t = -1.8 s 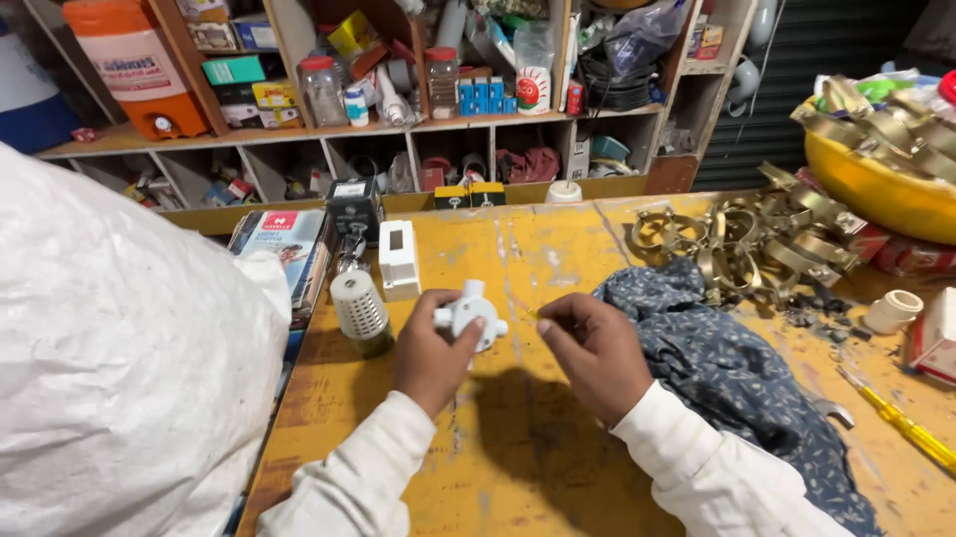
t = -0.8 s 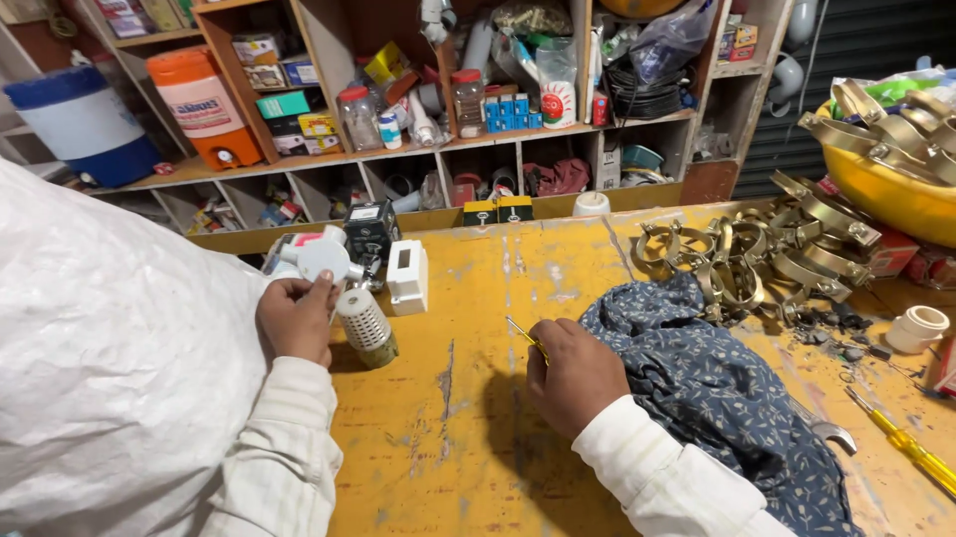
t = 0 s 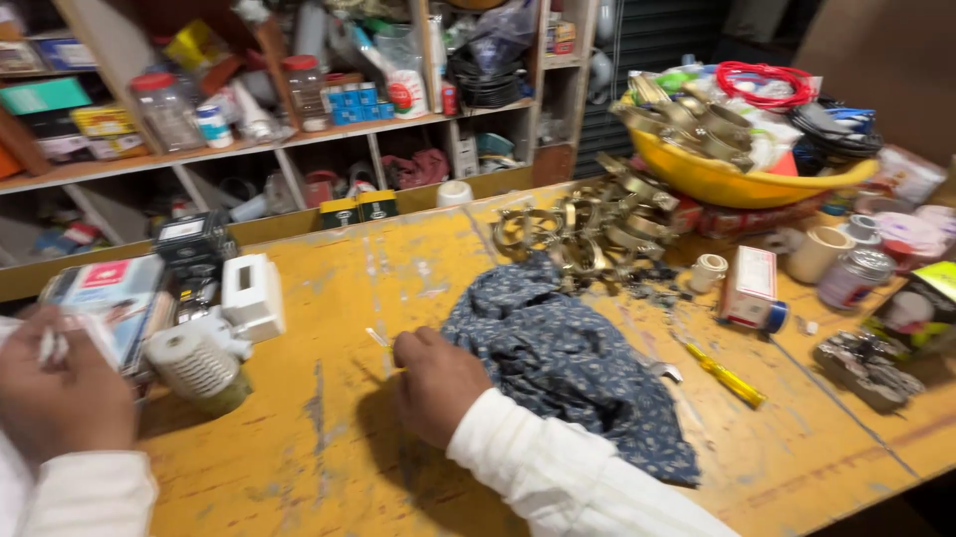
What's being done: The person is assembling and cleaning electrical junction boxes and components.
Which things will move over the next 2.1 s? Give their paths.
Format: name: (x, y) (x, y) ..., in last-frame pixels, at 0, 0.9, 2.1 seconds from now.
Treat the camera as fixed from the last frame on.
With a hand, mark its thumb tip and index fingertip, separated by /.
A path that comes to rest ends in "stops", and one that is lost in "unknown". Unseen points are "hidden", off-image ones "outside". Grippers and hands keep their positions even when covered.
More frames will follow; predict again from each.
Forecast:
dark blue patterned cloth: (560, 358) (512, 359) (411, 339)
left hand: (70, 328)/(83, 330) (428, 386)/(433, 367) (437, 365)/(428, 354)
right hand: (406, 379)/(405, 363) (514, 344)/(523, 305) (373, 389)/(383, 347)

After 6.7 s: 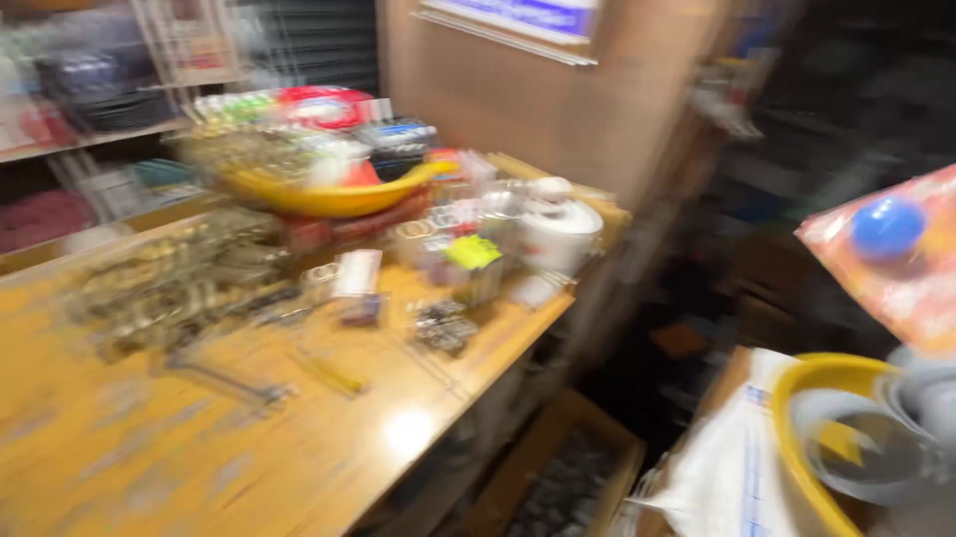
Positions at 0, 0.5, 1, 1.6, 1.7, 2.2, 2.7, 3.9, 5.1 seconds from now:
card with two blue bulbs: hidden (53, 517) outside outside outside outside outside outside outside

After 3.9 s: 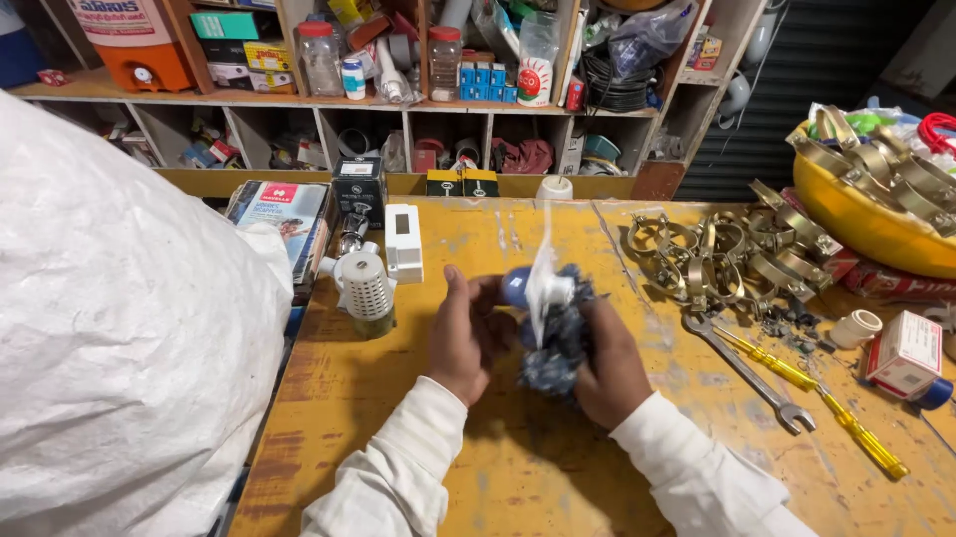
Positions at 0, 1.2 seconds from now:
dark blue patterned cloth: (557, 340) (581, 363)
card with two blue bulbs: (538, 283) (506, 283)
left hand: (468, 276)/(514, 282) (493, 295)/(509, 304)
right hand: (571, 349)/(566, 320) (609, 322)/(593, 301)

